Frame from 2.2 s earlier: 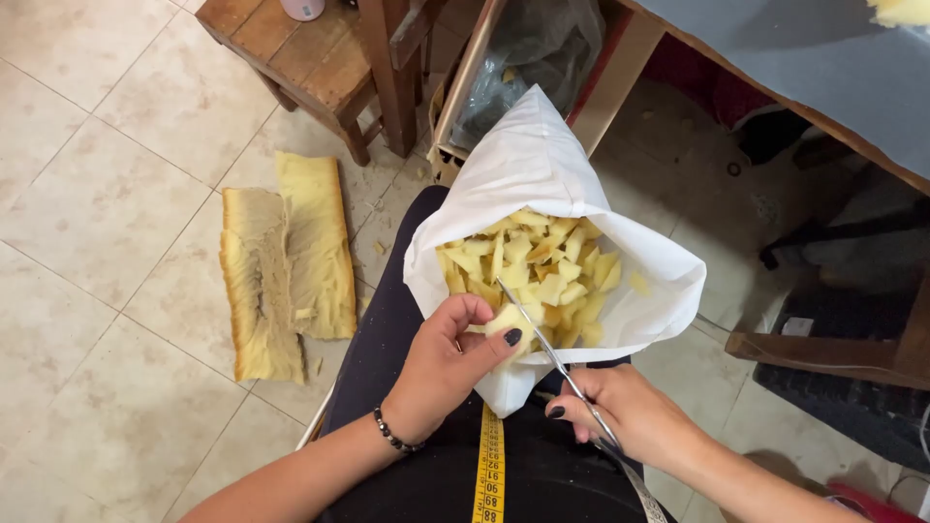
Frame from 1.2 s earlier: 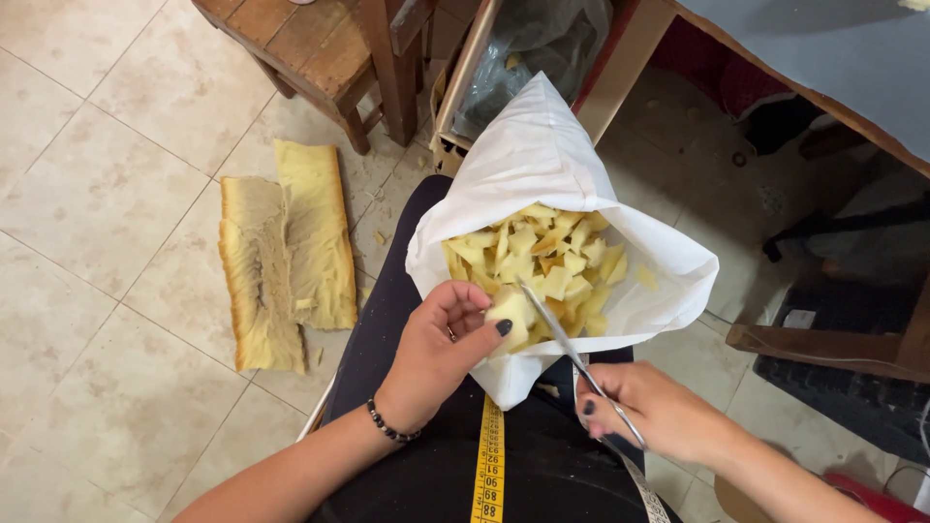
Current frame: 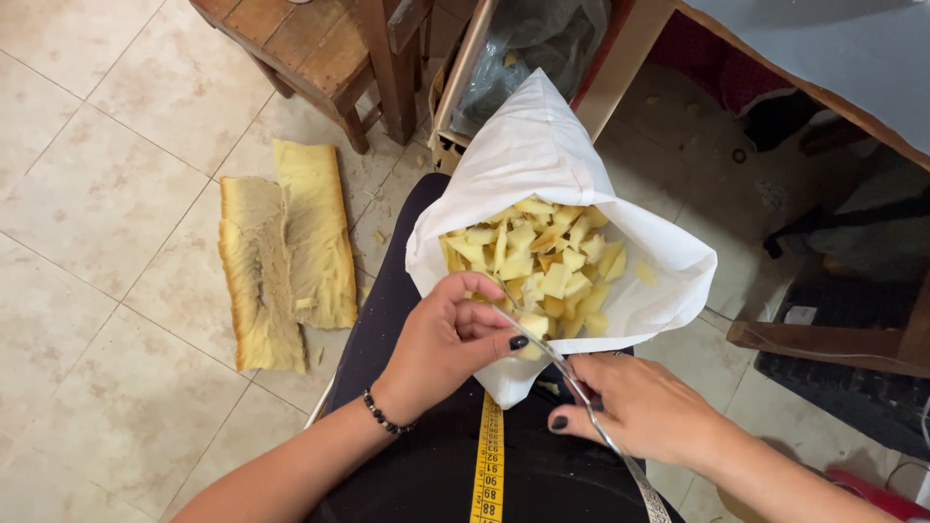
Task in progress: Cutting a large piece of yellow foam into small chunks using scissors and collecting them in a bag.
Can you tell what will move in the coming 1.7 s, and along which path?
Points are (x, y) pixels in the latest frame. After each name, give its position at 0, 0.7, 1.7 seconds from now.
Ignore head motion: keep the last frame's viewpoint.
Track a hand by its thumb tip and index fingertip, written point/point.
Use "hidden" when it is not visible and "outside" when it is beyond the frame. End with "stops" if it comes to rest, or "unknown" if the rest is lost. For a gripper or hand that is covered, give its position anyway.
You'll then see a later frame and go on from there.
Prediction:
metal scissors: (561, 365) (572, 344) (559, 353)
small yellow foam piece: (527, 331) (506, 316) (517, 305)
left hand: (518, 342)/(499, 302) (487, 326)/(461, 296) (498, 318)/(477, 294)
right hand: (552, 417)/(576, 392) (586, 401)/(603, 415) (577, 418)/(582, 424)

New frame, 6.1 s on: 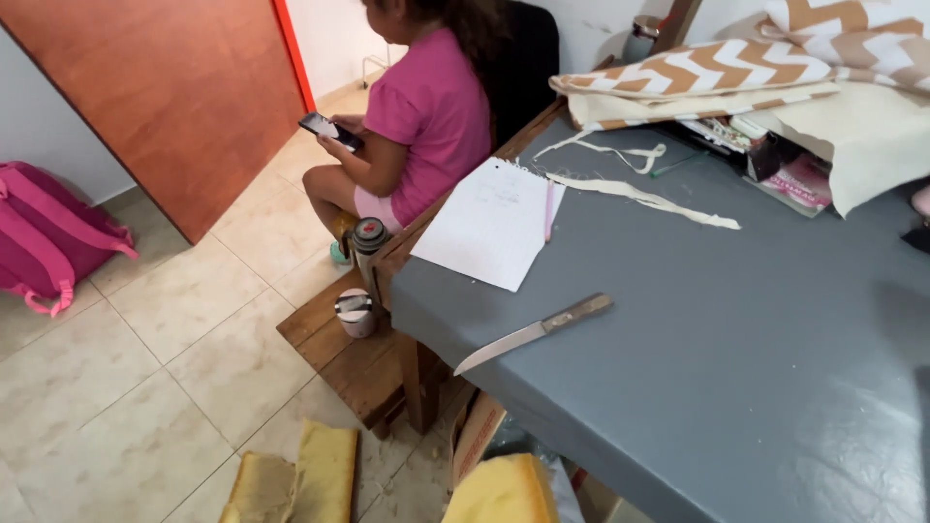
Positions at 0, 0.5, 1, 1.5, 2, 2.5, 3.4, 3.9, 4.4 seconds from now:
metal scissors: hidden hidden outside outside outside outside (555, 464) (553, 487) (560, 479)
large yellow foam sheet with a brown edge: hidden hidden (496, 482) (432, 335) (462, 318) (408, 401) (409, 412) (431, 424) (432, 415)

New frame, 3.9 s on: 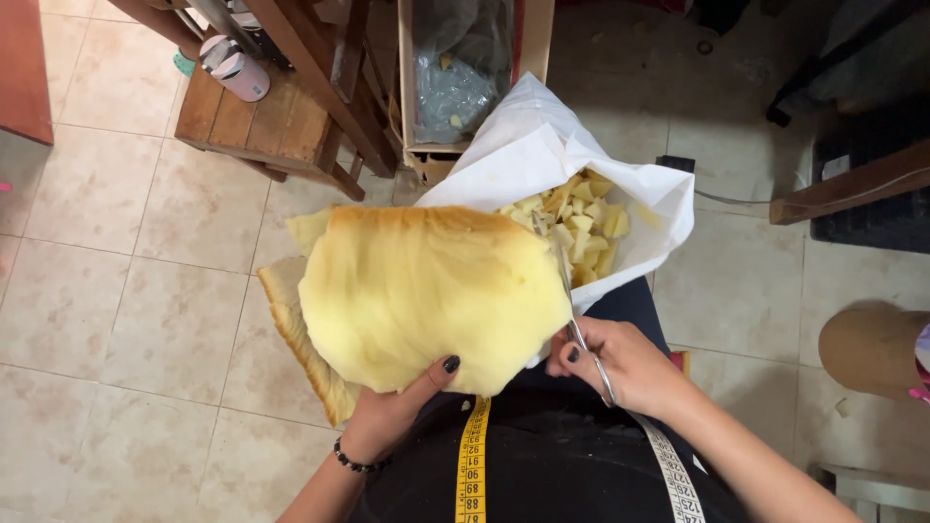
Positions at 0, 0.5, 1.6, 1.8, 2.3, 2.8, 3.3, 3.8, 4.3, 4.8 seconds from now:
metal scissors: (575, 325) (580, 315) (568, 313) (567, 307) (584, 333) (576, 311) (618, 283) (579, 316) (607, 316) (646, 225)
large yellow foam sheet with a brown edge: (433, 298) (430, 288) (427, 293) (422, 284) (436, 294) (440, 283) (389, 232) (452, 306) (381, 258) (376, 304)
left hand: (449, 366)/(425, 314) (442, 358)/(423, 303) (438, 370)/(422, 316) (433, 357)/(420, 303) (429, 373)/(424, 313) (440, 356)/(428, 296) (344, 292)/(335, 222) (408, 263)/(438, 232) (312, 258)/(340, 202) (312, 297)/(330, 241)
right hand: (560, 347)/(558, 369) (582, 340)/(585, 364) (559, 342)/(573, 370) (557, 337)/(582, 379) (560, 374)/(578, 354) (564, 340)/(589, 380) (609, 345)/(610, 339) (566, 363)/(565, 353) (565, 364)/(598, 337) (589, 260)/(615, 241)

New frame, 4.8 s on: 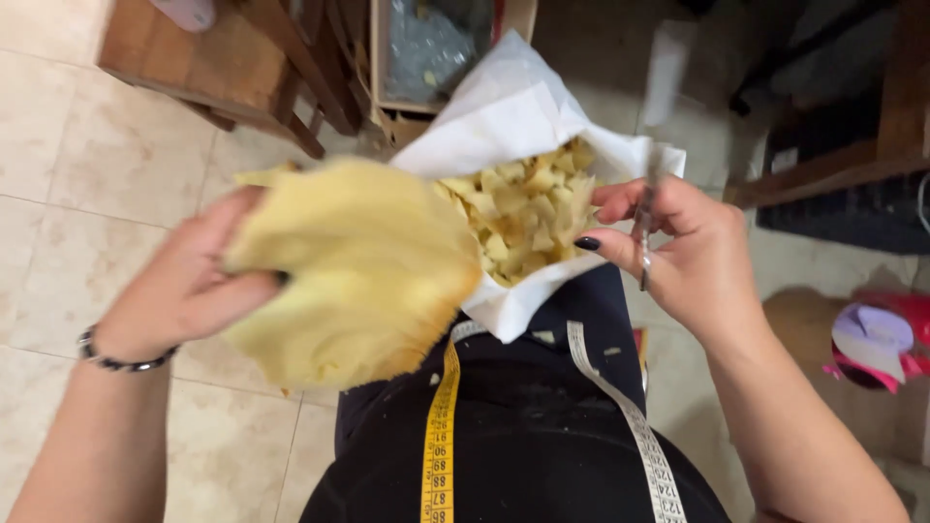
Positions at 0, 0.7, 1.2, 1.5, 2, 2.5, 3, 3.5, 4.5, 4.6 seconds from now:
metal scissors: (647, 206) (606, 226) (568, 302) (562, 298) (574, 295) (562, 298) (576, 281) (577, 283) (591, 285) (582, 285)
large yellow foam sheet with a brown edge: (353, 276) (432, 292) (442, 285) (434, 289) (416, 296) (421, 310) (430, 306) (458, 313) stops
left hand: (280, 265)/(302, 202) (499, 252)/(494, 207) (493, 235)/(499, 220) (494, 233)/(470, 221) (481, 218)/(431, 202) (484, 227)/(429, 210) (482, 221)/(470, 213) (501, 242)/(517, 228) (506, 235)/(454, 230) (510, 240)/(458, 237)
right hand: (584, 239)/(613, 221) (575, 294)/(573, 241) (563, 354)/(569, 333) (550, 340)/(553, 353) (561, 359)/(587, 320) (550, 334)/(576, 349) (576, 342)/(590, 353) (574, 352)/(594, 316) (590, 349)/(616, 302) (574, 351)/(597, 295)

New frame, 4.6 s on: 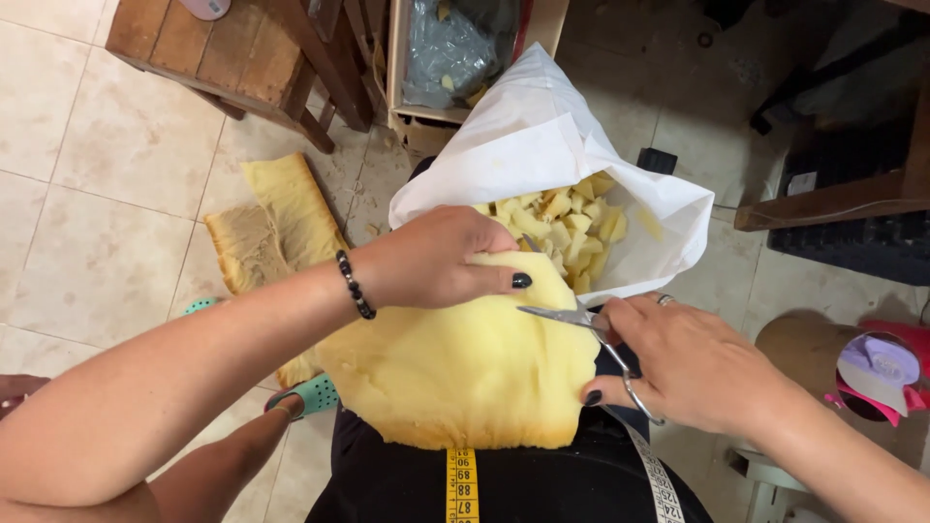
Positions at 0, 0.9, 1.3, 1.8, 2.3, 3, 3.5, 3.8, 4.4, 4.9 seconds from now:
metal scissors: (593, 323) (583, 304) (603, 347) (593, 342) (589, 327) (632, 315) (672, 268) (711, 250) (605, 268) (639, 265)
large yellow foam sheet with a brown edge: (462, 352) (459, 350) (459, 353) (461, 352) (462, 349) (435, 317) (470, 141) (481, 239) (398, 351) (451, 378)
left hand: (524, 280)/(470, 273) (522, 281)/(469, 275) (509, 299)/(516, 277) (517, 294)/(492, 285) (509, 291)/(494, 259) (477, 275)/(469, 240) (337, 192)/(350, 130) (334, 314)/(215, 162) (497, 328)/(520, 268) (508, 316)/(583, 268)
right hand: (581, 394)/(607, 332) (590, 363)/(614, 389) (609, 405)/(629, 389) (582, 389)/(602, 397) (577, 371)/(604, 377) (660, 374)/(643, 386) (582, 310)/(589, 278) (604, 295)/(621, 292) (666, 294)/(569, 332) (759, 310)/(593, 349)

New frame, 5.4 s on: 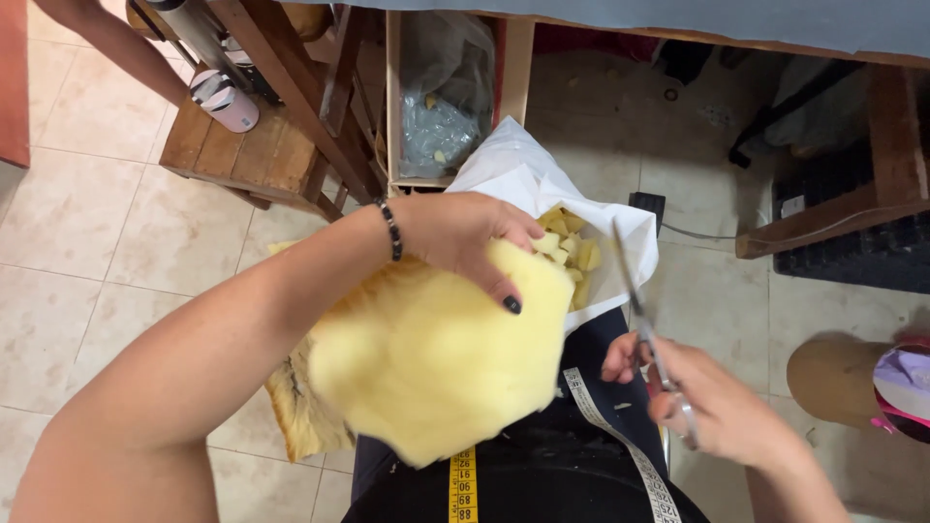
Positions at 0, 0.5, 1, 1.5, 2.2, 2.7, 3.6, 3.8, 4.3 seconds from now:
metal scissors: (644, 327) (566, 339) (559, 334) (555, 344) (553, 342) (567, 331) (602, 331) (625, 327) (578, 329)
large yellow foam sheet with a brown edge: (439, 352) (442, 363) (431, 364) (435, 365) (443, 368) (434, 365) (428, 363) (411, 371) (418, 373)
left hand: (516, 309)/(513, 281) (516, 304)/(520, 298) (494, 302)/(483, 296) (493, 300)/(488, 294) (505, 309)/(463, 297) (495, 301)/(527, 294) (480, 299)/(509, 264) (485, 311)/(485, 275) (501, 330)/(497, 281)
right hand: (648, 386)/(611, 375) (559, 405)/(579, 381) (561, 382)/(571, 403) (560, 401)/(574, 391) (544, 375)/(561, 394) (565, 366)/(599, 376) (603, 376)/(626, 395) (629, 375)/(690, 382) (605, 375)/(622, 421)

